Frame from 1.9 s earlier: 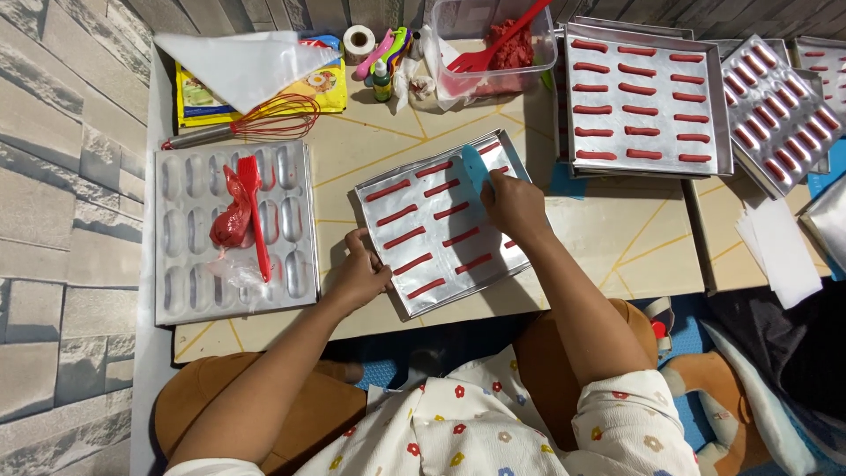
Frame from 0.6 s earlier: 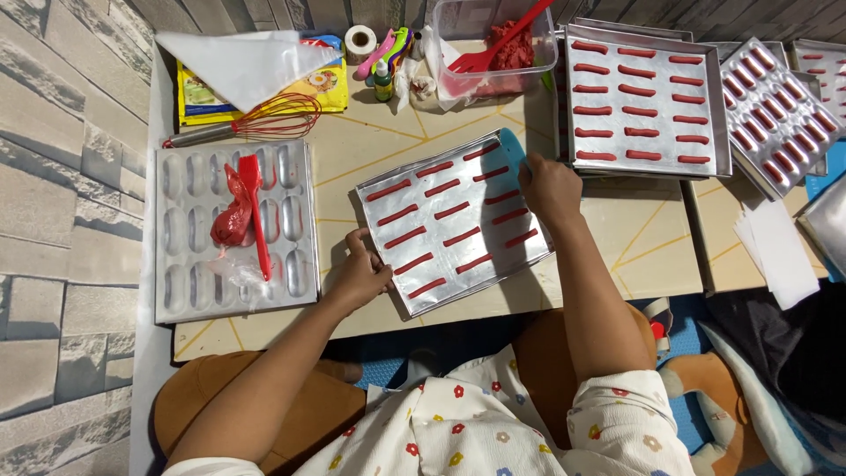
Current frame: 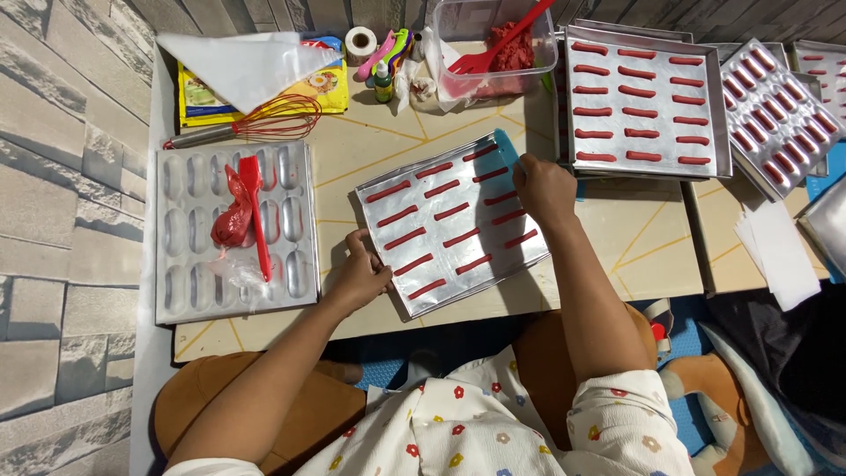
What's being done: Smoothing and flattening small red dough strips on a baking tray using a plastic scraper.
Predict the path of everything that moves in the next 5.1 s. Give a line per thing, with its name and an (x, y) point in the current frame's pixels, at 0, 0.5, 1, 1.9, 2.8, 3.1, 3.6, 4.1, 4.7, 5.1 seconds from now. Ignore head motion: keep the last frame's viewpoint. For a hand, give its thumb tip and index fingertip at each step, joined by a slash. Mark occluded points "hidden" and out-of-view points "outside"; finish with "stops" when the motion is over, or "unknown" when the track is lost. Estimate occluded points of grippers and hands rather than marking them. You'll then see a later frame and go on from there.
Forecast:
blue plastic dough scraper: (508, 153) (491, 152) (482, 168) (475, 176) (454, 186) (451, 185) (450, 180) (450, 183) (453, 178) (445, 201)
lined metal baking tray with red dough strips: (452, 222) (441, 232) (442, 236) (443, 238) (447, 242) stops
left hand: (385, 272)/(364, 234) (363, 261)/(349, 215) (358, 258)/(350, 215) (359, 257)/(350, 216) (364, 259)/(357, 218) stops
right hand: (515, 166)/(527, 180) (521, 160)/(514, 152) (513, 167)/(500, 158) (508, 174)/(495, 168) (485, 180)/(472, 175) (479, 179)/(470, 173) (478, 177)/(466, 174) (482, 178)/(469, 178) (484, 175)/(475, 174) (474, 192)/(465, 196)

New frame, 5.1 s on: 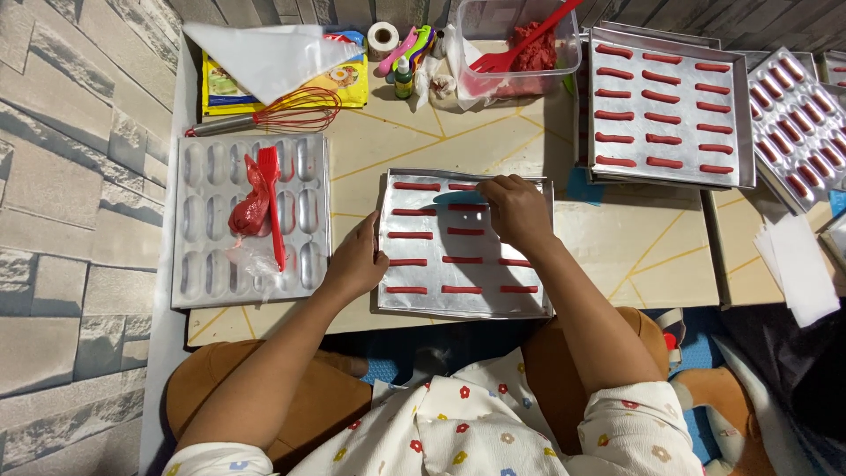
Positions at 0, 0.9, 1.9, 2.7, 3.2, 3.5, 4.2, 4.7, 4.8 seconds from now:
blue plastic dough scraper: (460, 198) (461, 188) (424, 212) (422, 207) (428, 197) (435, 206) (429, 210) stops
right hand: (490, 191)/(481, 195) (492, 191)/(481, 188) (451, 202)/(441, 202) (449, 205)/(439, 204) (458, 199)/(449, 195) (462, 207)/(452, 204) (460, 208)/(449, 206) (454, 219)/(444, 215) (455, 219)/(445, 214)

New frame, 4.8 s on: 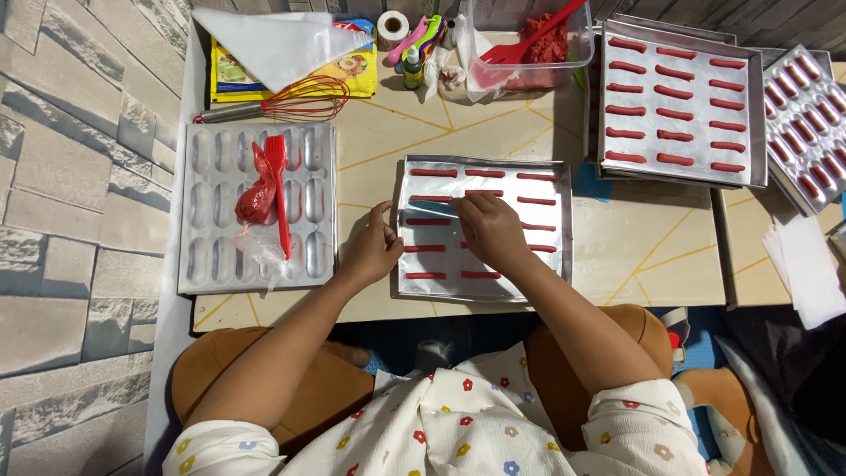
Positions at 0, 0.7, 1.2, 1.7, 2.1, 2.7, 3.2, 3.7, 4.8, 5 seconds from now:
blue plastic dough scraper: (432, 208) (427, 218) (431, 221) (427, 222) (475, 180) (461, 190) stops
lined metal baking tray with red dough strips: (485, 229) (485, 227) (485, 228) (485, 229) (475, 219) (462, 199) stops
left hand: (397, 243)/(387, 205) (397, 244)/(388, 206) (397, 245)/(388, 207) (397, 242)/(389, 207) (387, 231)/(376, 197) (384, 225)/(371, 195) (384, 225)/(371, 197) stops
right hand: (461, 210)/(451, 205) (456, 216)/(445, 214) (462, 218)/(453, 217) (457, 217)/(447, 215) (506, 182)/(497, 179) (488, 183)/(473, 179) (487, 181)/(471, 180) (488, 179)/(470, 173) (487, 176)/(470, 179) (487, 177)/(471, 180)

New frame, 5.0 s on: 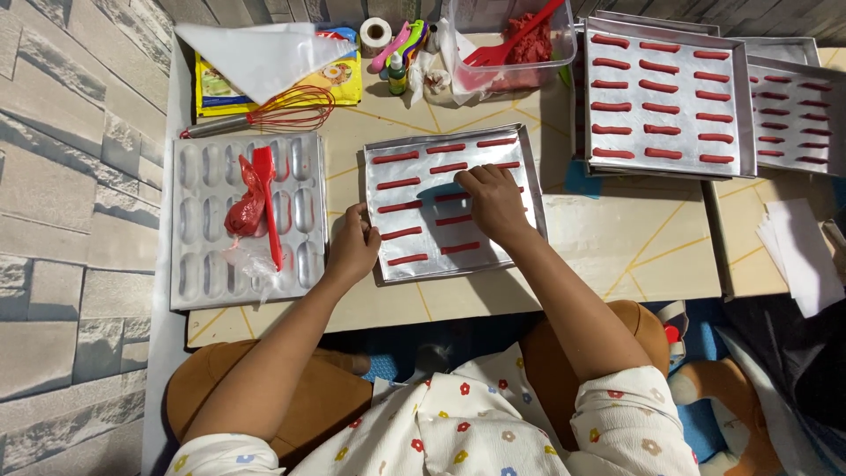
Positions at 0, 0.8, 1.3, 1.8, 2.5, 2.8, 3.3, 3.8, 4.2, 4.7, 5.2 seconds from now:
blue plastic dough scraper: (451, 197) (450, 176) (446, 200) (450, 190) (450, 183) (486, 161) (493, 194) (494, 183) (490, 183) stops
lined metal baking tray with red dough strips: (451, 204) (451, 203) (452, 203) (451, 203) (450, 203) (442, 188) stops
right hand: (476, 181)/(460, 184) (485, 174)/(469, 169) (479, 192)/(460, 187) (483, 181)/(468, 179) (482, 176)/(467, 173) (523, 161)/(511, 156) (521, 183)/(507, 180) (528, 170)/(516, 172) (524, 172)/(510, 172) (527, 165)/(515, 165) (520, 162)/(503, 162)

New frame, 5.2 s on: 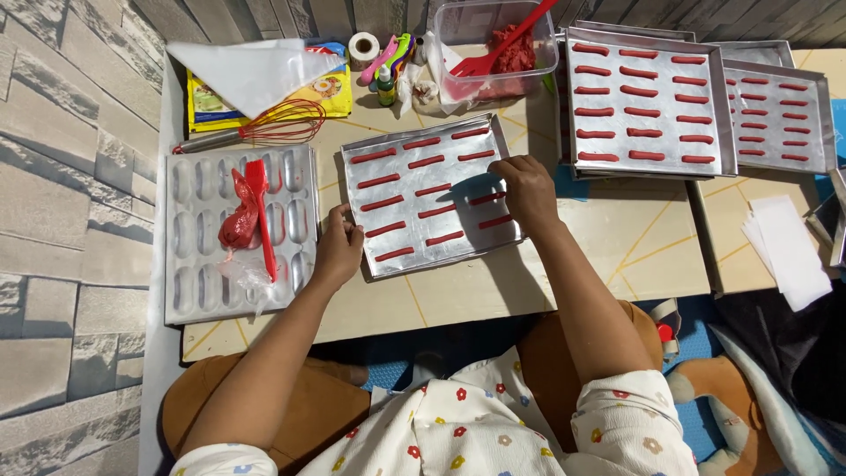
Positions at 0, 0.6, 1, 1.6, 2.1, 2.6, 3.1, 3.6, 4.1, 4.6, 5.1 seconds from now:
blue plastic dough scraper: (477, 185) (475, 179) (476, 176) (480, 166) (477, 182) (464, 185) (525, 146) (445, 194) (380, 223) (182, 199) (205, 205)
left hand: (359, 229)/(348, 207) (359, 229)/(349, 209) (359, 230)/(348, 209) (359, 229)/(349, 208) (359, 229)/(348, 209) (360, 230)/(349, 209) (361, 233)/(349, 210) (363, 224)/(347, 186) (357, 224)/(341, 193) (142, 201)/(138, 175) (171, 205)/(175, 177)
right hand: (508, 168)/(492, 168) (506, 166)/(489, 165) (509, 166)/(491, 164) (517, 161)/(501, 159) (508, 170)/(493, 166) (496, 173)/(479, 170) (546, 158)/(543, 147) (471, 201)/(472, 175) (424, 256)/(416, 223) (425, 266)/(419, 263) (432, 246)/(432, 256)

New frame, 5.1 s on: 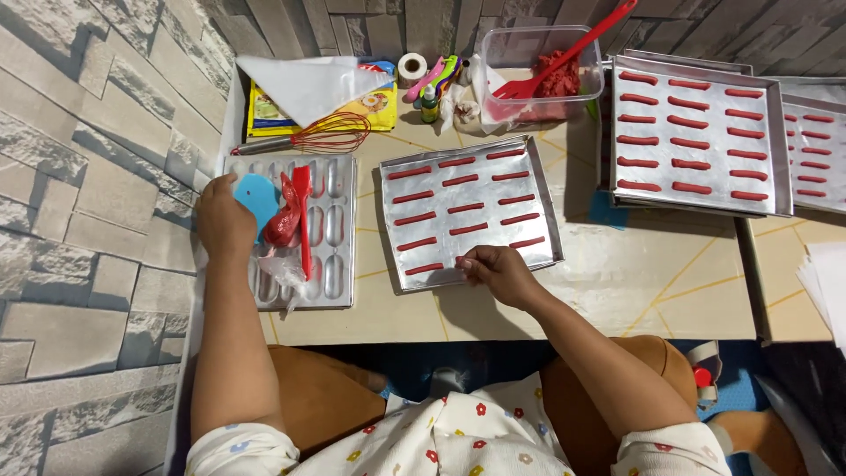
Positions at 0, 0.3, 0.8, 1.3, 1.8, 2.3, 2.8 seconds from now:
left hand: (226, 202)/(232, 177) (321, 214)/(328, 193) (390, 251)/(388, 220) (391, 248)/(382, 212) (384, 245)/(374, 209) stops
right hand: (462, 263)/(460, 272) (464, 270)/(459, 261) (496, 234)/(499, 239) (539, 232)/(542, 222) (548, 229)/(556, 220) (601, 206)/(597, 200) (746, 252)/(758, 227)

